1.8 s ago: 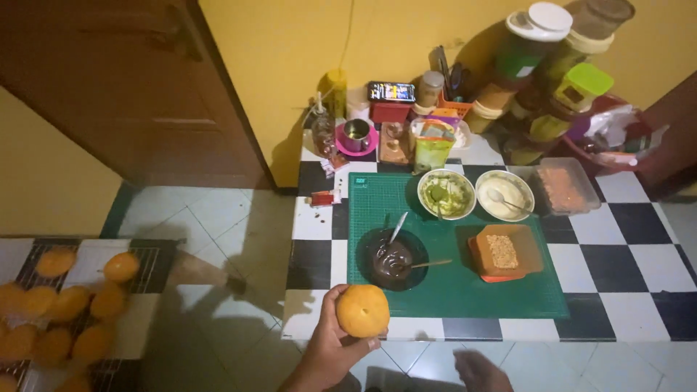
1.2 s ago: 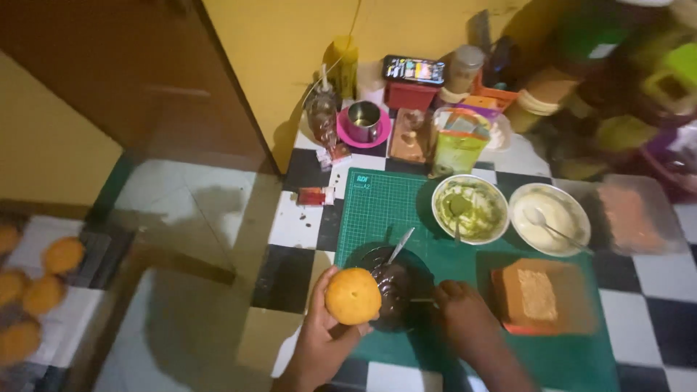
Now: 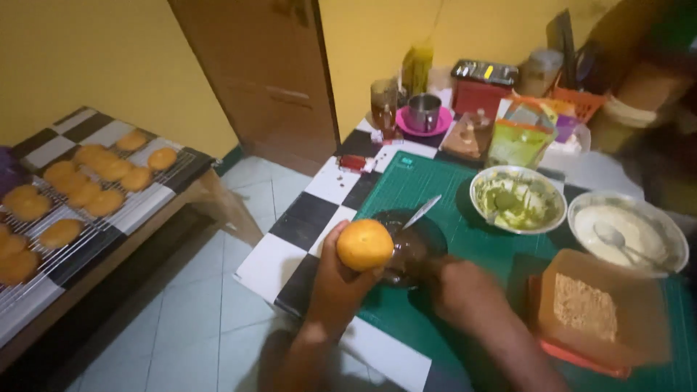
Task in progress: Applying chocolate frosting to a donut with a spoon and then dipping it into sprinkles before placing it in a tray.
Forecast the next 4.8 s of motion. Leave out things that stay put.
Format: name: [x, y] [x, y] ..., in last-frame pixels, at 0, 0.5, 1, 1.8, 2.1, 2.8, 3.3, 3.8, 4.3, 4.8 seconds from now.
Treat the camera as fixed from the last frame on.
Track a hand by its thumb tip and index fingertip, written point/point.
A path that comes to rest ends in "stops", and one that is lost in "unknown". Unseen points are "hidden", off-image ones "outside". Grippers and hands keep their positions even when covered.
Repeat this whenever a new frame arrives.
round golden donut: [365, 245] [356, 237] [348, 234] [378, 253] [374, 253] [382, 259] [381, 260] [383, 262] [386, 266] [384, 270]
metal frosting spoon: [420, 272] [413, 278] [421, 265] [411, 240] [415, 249] [407, 271] [423, 261] [410, 278] [415, 282] [410, 294]
left hand: [382, 268]/[345, 225] [359, 253]/[358, 220] [365, 256]/[334, 213] [392, 286]/[368, 231] [390, 288]/[365, 230] [395, 293]/[371, 234] [395, 297]/[370, 235] [398, 299]/[370, 237] [397, 307]/[370, 242] [392, 312]/[370, 241]
right hand: [431, 289]/[429, 287] [428, 283]/[417, 284] [442, 267]/[431, 275] [442, 259]/[434, 253] [446, 271]/[439, 261] [442, 298]/[426, 283] [448, 284]/[436, 271] [444, 304]/[424, 281] [453, 314]/[434, 290] [458, 326]/[430, 297]

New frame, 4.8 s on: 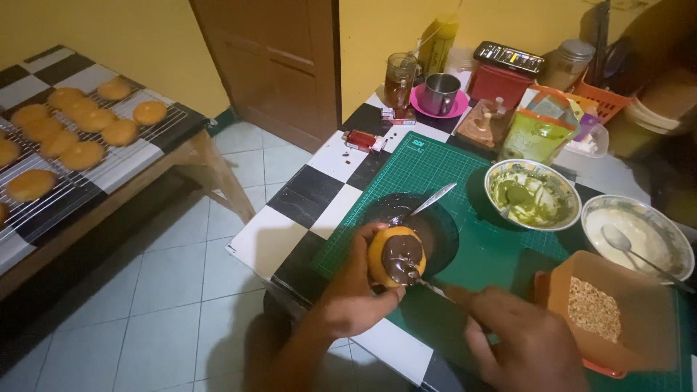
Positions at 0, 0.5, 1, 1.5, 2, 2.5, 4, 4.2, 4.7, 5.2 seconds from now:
left hand: [402, 300]/[383, 224] [406, 304]/[387, 231] [406, 303]/[390, 223] [412, 301]/[385, 223] [412, 304]/[387, 224] [417, 302]/[378, 224] [417, 304]/[376, 235] [418, 314]/[384, 239] [420, 307]/[378, 237] [418, 298]/[374, 241]

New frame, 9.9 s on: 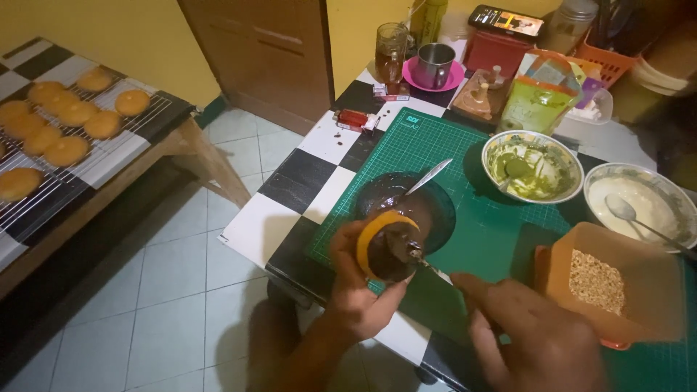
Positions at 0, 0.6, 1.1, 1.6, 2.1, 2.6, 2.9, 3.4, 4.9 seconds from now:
left hand: [419, 287]/[363, 225] [409, 279]/[368, 228] [389, 286]/[370, 225] [370, 297]/[357, 232] [405, 281]/[370, 222] [413, 287]/[361, 229] [412, 291]/[367, 214] [409, 285]/[371, 226] [416, 284]/[378, 223]

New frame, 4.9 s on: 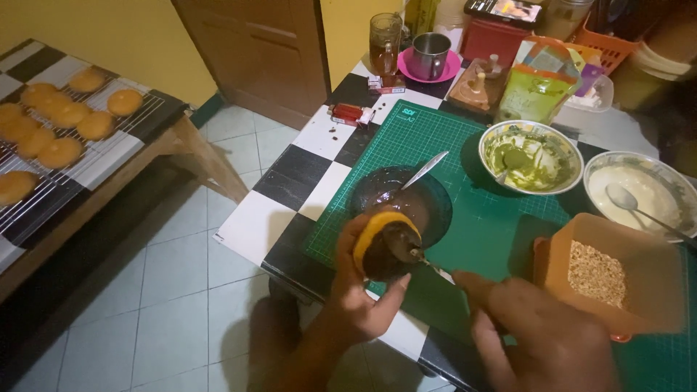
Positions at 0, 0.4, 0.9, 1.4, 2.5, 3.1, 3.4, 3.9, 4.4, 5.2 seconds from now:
round golden donut: [387, 246] [385, 245] [386, 246] [382, 245] [374, 235] [400, 255] [433, 265] [467, 271] [475, 270] [626, 327]
metal frosting spoon: [433, 267] [429, 270] [425, 268] [424, 264] [446, 249] [444, 236] [472, 232] stops
orange tub of nut sprinkles: [613, 274] [613, 274] [613, 274] [613, 274] [613, 274] [613, 274] [613, 274] [622, 275] [605, 269] [598, 272]
left hand: [411, 281]/[370, 220] [412, 280]/[358, 229] [410, 279]/[361, 220] [394, 282]/[359, 227] [394, 275]/[354, 210] [421, 296]/[392, 235] [455, 308]/[417, 229] [489, 313]/[441, 232] [494, 321]/[453, 232] outside/[645, 281]
right hand: [479, 310]/[457, 276] [478, 311]/[452, 275] [473, 307]/[444, 275] [473, 307]/[448, 276] [496, 294]/[470, 268] [468, 255]/[464, 232] [672, 282]/[686, 273] [680, 316]/[666, 296] [671, 310]/[658, 287] [643, 367]/[622, 301]

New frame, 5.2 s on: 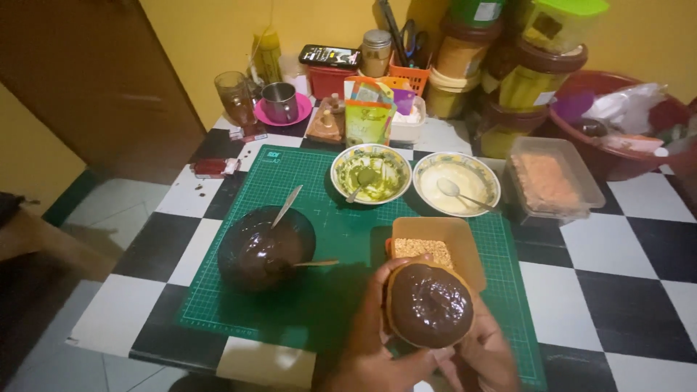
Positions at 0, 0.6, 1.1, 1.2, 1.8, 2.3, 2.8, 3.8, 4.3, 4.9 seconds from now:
round golden donut: [429, 304] [480, 277] [424, 255] [422, 254] [428, 256] [425, 255] [423, 255] [426, 240] [464, 229] [417, 258]
left hand: [445, 353]/[418, 265] [412, 351]/[371, 260] [332, 335]/[314, 286] [333, 336]/[318, 289] [333, 332]/[323, 294] [333, 332]/[331, 308] [333, 330]/[333, 312] [333, 331]/[332, 311] stops
right hand: [451, 332]/[442, 279] [500, 296]/[485, 250] [416, 266]/[436, 244] [406, 287]/[439, 261] [430, 267]/[429, 255] [430, 265]/[433, 266] [416, 274]/[442, 269] [418, 249]/[428, 240] [491, 228]/[458, 204] [419, 258]/[431, 260]

